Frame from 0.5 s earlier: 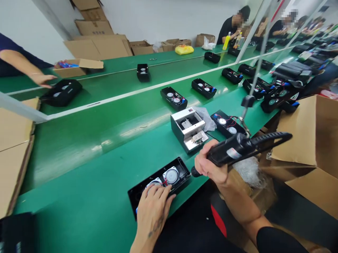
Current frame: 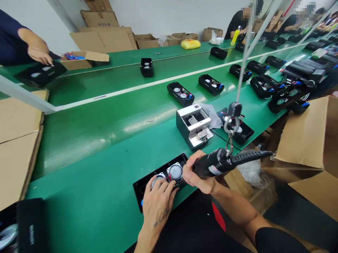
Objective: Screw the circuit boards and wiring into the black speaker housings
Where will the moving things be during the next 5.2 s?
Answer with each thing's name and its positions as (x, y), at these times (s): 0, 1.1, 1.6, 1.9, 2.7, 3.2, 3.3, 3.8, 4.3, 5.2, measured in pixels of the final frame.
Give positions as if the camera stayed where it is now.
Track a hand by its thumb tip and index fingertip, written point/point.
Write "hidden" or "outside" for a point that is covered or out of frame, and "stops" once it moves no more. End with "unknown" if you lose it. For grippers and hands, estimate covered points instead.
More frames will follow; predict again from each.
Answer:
black electric screwdriver: (211, 164) hidden (233, 146) (204, 129) (207, 131) stops
black speaker housing: (163, 182) (161, 183) (161, 190) (158, 196) (134, 101) stops
black speaker housing: (22, 228) (22, 228) (22, 228) (22, 228) (22, 228) outside outside (152, 191) (153, 189) (162, 186)
small green circuit board: hidden hidden hidden hidden outside outside outside (98, 242) (134, 204) (155, 188)
left hand: (175, 185)/(175, 181) (172, 190)/(178, 185) (125, 203)/(143, 191) (134, 210)/(140, 209) (156, 145)/(158, 141) outside outside (165, 211)/(168, 207) (136, 211)/(136, 209) (150, 197)/(153, 194)

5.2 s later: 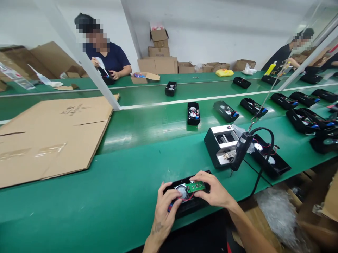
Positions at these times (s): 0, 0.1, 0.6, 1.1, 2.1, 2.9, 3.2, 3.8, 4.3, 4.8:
black speaker housing: (186, 193) (189, 192) (191, 184) (192, 185) (195, 185) (194, 181) (195, 181) (196, 177) (195, 179) (194, 180)
left hand: (176, 198)/(179, 196) (179, 195)/(182, 193) (169, 196)/(167, 192) (184, 205)/(188, 196) (186, 202)/(186, 192) (187, 194)/(186, 177) (186, 193)/(185, 177) (185, 190)/(184, 176) (185, 192)/(184, 180) (185, 196)/(186, 180)
right hand: (194, 193)/(188, 182) (199, 198)/(193, 188) (197, 198)/(191, 196) (193, 206)/(189, 202) (195, 201)/(184, 196) (187, 192)/(180, 183) (187, 193)/(181, 182) (188, 195)/(180, 179) (190, 194)/(181, 182) (189, 196)/(179, 185)

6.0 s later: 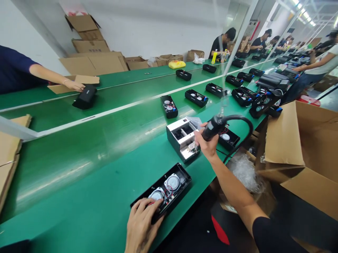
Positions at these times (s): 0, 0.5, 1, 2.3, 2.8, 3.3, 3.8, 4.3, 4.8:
black electric screwdriver: (211, 130) (206, 151) (178, 194) (195, 177) (209, 129) (214, 142) (206, 140) (203, 134) (200, 127)
black speaker housing: (162, 194) (163, 192) (160, 194) (157, 196) (155, 201) (155, 201) (159, 195) stops
right hand: (195, 131)/(200, 126) (187, 162)/(189, 153) (150, 212)/(156, 195) (166, 189)/(171, 174) (192, 134)/(199, 131) (194, 151)/(200, 148) (195, 147)/(200, 142) unknown

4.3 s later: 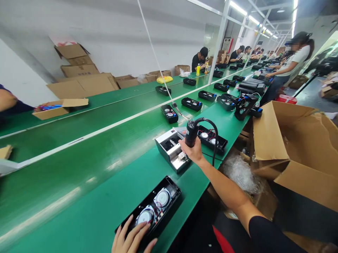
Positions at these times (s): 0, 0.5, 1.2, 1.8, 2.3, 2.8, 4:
black electric screwdriver: (190, 143) (185, 138) (196, 153) (184, 180) (184, 182) (183, 184) (201, 181)
black speaker housing: (151, 213) (151, 213) (151, 213) (147, 217) (150, 217) (148, 216) (146, 219)

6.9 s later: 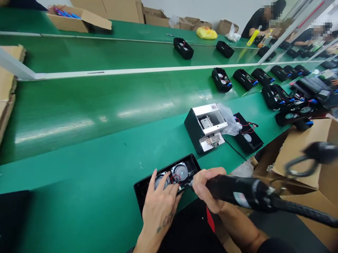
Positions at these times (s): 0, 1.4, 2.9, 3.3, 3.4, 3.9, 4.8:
black electric screwdriver: (238, 192) (241, 219) (223, 139) stops
black speaker housing: (168, 183) (166, 183) (157, 137) (137, 92) stops
black speaker housing: (13, 221) (13, 221) (13, 221) (13, 221) (13, 221) outside (175, 182)
small green circuit board: hidden hidden hidden hidden hidden outside (167, 208)
left hand: (180, 187)/(178, 185) (180, 187)/(178, 186) (160, 153)/(162, 156) (137, 148)/(146, 143) (98, 188)/(108, 179) outside (108, 226)/(111, 222)
right hand: (196, 186)/(202, 174) (198, 200)/(209, 194) (200, 170)/(200, 160) (199, 172)/(197, 164) (196, 176)/(197, 166) (189, 180)/(193, 167) (204, 185)/(201, 172)

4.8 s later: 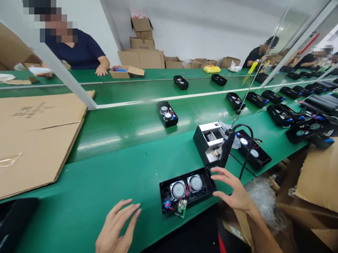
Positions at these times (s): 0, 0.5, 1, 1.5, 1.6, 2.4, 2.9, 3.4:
black speaker housing: (187, 190) (184, 189) (187, 190) (187, 188) (187, 188) (188, 175) (187, 176) (186, 177)
small green circuit board: (181, 207) (194, 182) hidden hidden hidden hidden hidden hidden
left hand: (136, 212)/(139, 209) (173, 199)/(176, 193) (170, 200)/(182, 193) (179, 202)/(185, 196) (180, 200)/(183, 194) (182, 189)/(179, 175) (182, 189)/(179, 172) (182, 189)/(180, 173)
right hand: (214, 191)/(210, 178) (197, 179)/(194, 178) (189, 202)/(186, 200) (194, 209)/(187, 204) (193, 203)/(186, 201) (185, 189)/(176, 177) stops

